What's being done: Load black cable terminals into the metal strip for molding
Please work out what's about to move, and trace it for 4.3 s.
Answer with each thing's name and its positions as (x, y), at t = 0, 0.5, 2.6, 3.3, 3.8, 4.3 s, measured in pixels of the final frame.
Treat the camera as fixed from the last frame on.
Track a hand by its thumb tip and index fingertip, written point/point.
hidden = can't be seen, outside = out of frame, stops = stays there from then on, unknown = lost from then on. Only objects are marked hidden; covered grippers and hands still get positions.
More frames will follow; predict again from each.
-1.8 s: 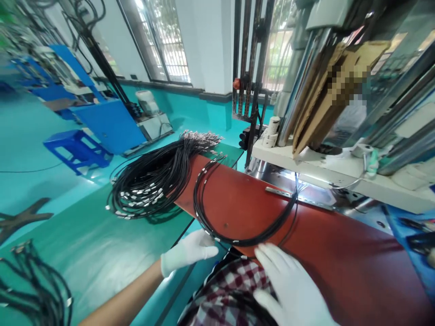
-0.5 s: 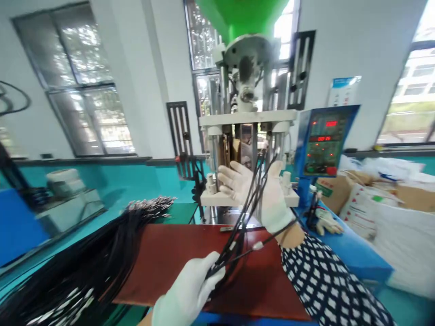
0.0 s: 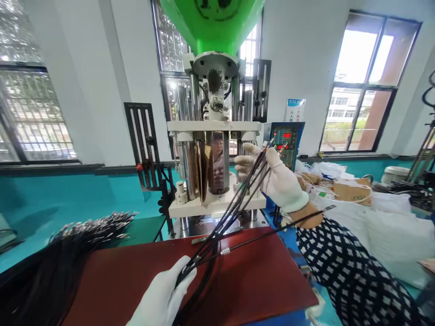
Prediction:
black cable bundle with metal terminals: (221, 226) (202, 223) (280, 304) (265, 308) (261, 311) (263, 316)
long metal strip: (203, 240) (203, 240) (203, 240) (203, 240) (209, 240) (185, 251)
left hand: (190, 271)/(191, 269) (182, 265)/(184, 273) unknown
right hand: (262, 148)/(240, 152) (216, 177)/(207, 172) (250, 230)/(253, 234) (223, 257)/(223, 261) (216, 269)/(216, 276) (216, 269)/(213, 284)

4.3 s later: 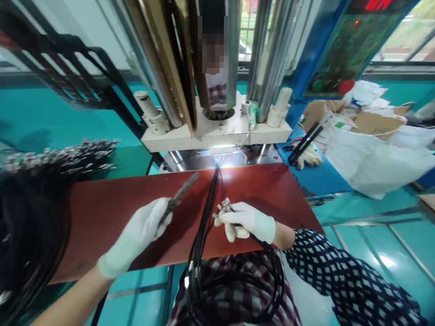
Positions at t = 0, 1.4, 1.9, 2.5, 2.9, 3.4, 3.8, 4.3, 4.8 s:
black cable bundle with metal terminals: (277, 270) (265, 260) (262, 265) (256, 267) (255, 267) (261, 270) (258, 261) (258, 258) (259, 254)
long metal strip: (178, 197) (204, 194) (207, 191) (207, 189) (205, 192) (211, 185) (204, 193) stops
left hand: (170, 204)/(174, 211) (209, 182)/(213, 193) (212, 177)/(214, 193) (211, 178)/(211, 190) (208, 180)/(212, 194) (214, 186)/(207, 195) (208, 180)/(210, 193) (208, 181)/(210, 195) (211, 185)/(211, 198)
right hand: (220, 218)/(217, 227) (217, 205)/(214, 214) (207, 215)/(212, 222) (203, 214)/(208, 224) (204, 211)/(208, 217) (209, 213)/(213, 218) (211, 205)/(216, 205) (217, 211)/(220, 213) (217, 202)/(223, 212)

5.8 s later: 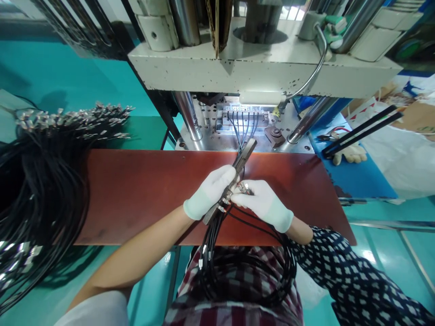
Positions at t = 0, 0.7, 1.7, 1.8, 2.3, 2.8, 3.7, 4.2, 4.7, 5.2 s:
left hand: (235, 169)/(235, 184) (236, 169)/(230, 184) (237, 169)/(231, 184) (238, 169)/(233, 184) (238, 171)/(234, 186) (238, 172)/(231, 186) (237, 170)/(231, 186) (237, 171)/(234, 186) (241, 176)/(236, 190) (242, 180)/(236, 191)
right hand: (232, 196)/(240, 202) (227, 199)/(232, 201) (244, 195)/(240, 185) (242, 196)/(243, 192) (246, 188)/(244, 199) (234, 194)/(243, 205) (241, 188)/(240, 192) (248, 189)/(246, 193) (244, 188)/(249, 196) (244, 189)/(251, 197)

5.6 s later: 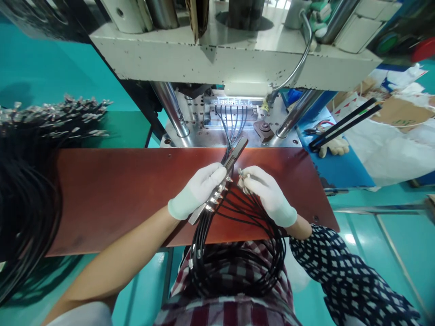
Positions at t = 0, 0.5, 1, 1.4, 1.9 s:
right hand: (242, 178)/(241, 181) (236, 178)/(238, 184) (236, 176)/(238, 183) (237, 178)/(240, 185) (264, 165)/(245, 171)

